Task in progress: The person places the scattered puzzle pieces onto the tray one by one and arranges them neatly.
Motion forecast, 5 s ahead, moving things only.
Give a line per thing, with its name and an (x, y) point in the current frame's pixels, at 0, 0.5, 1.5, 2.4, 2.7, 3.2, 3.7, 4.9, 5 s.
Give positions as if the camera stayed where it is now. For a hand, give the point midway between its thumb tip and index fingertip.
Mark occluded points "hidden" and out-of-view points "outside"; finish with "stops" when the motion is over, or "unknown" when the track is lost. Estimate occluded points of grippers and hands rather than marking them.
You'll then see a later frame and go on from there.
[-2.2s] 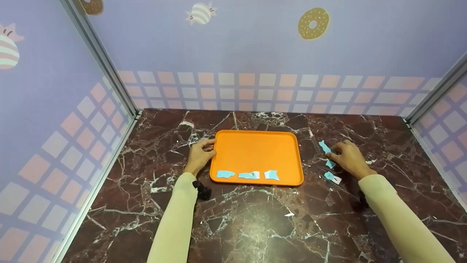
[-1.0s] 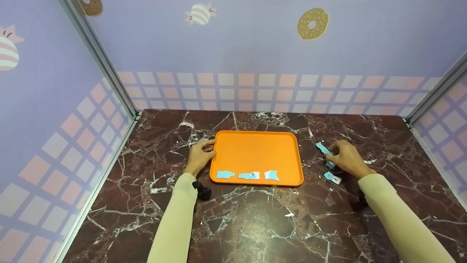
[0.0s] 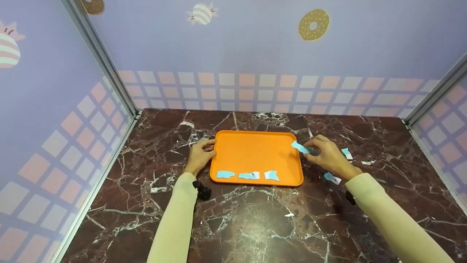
long light blue puzzle piece: (301, 148) (290, 154) (275, 160) (251, 159) (244, 160) (235, 163) (229, 164) stops
right hand: (301, 149) (292, 154) (277, 160) (253, 158) (246, 159) (236, 161) (229, 162) (236, 156) (239, 155)

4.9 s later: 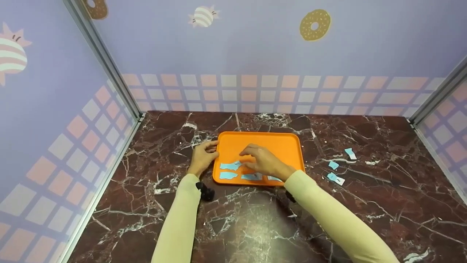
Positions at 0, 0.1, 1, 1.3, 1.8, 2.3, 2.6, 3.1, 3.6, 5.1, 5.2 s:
blue and white puzzle piece: (336, 178) (336, 178) (336, 178) (336, 178) (336, 178) (336, 178) (336, 178) (336, 178) (335, 178) (303, 170) (301, 170)
right hand: (239, 157) (241, 156) (275, 152) (286, 153) (303, 157) (318, 161) (325, 164) (333, 173) (336, 178) (305, 169) (302, 169)

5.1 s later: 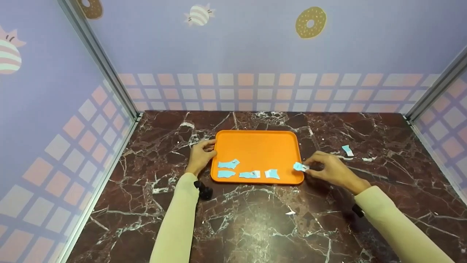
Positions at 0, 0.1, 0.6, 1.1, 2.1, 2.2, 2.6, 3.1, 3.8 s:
blue and white puzzle piece: (301, 167) (299, 167) (290, 171) (290, 174) stops
right hand: (303, 166) (300, 166) (292, 169) (290, 171) (300, 163) (303, 162) (316, 158) (328, 156) (330, 160)

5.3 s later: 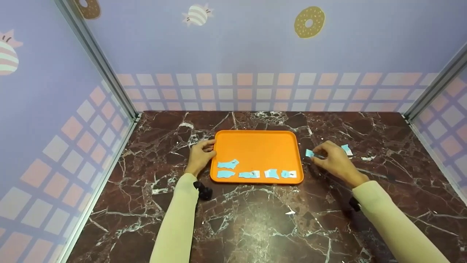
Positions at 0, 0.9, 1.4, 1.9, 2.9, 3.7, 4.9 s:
small square blue puzzle piece: (310, 153) (276, 155) (262, 158) (254, 160) (252, 163) stops
right hand: (310, 153) (277, 154) (263, 157) (255, 159) (254, 161) (293, 152) (365, 160)

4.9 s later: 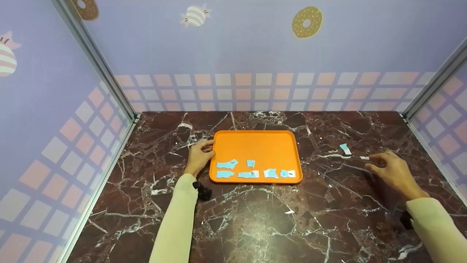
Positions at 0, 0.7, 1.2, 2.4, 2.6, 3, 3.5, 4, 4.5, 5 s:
small jagged blue puzzle piece: hidden hidden hidden (380, 168) (371, 169) (369, 170) (366, 172) (365, 171) (354, 167) (335, 159)
right hand: (364, 159) (382, 170) (386, 173) (381, 163) (373, 163) (367, 168) (365, 171) (364, 171) (355, 168) (336, 160)

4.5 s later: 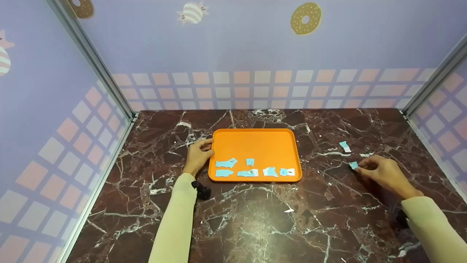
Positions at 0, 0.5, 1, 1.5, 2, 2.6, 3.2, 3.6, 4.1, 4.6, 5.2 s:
small jagged blue puzzle piece: (354, 165) (334, 157) (307, 154) (285, 155) (273, 159) (267, 161) stops
right hand: (355, 166) (335, 158) (308, 154) (287, 155) (273, 158) (266, 159) (265, 158) (268, 154) (292, 144) (313, 142) (331, 141)

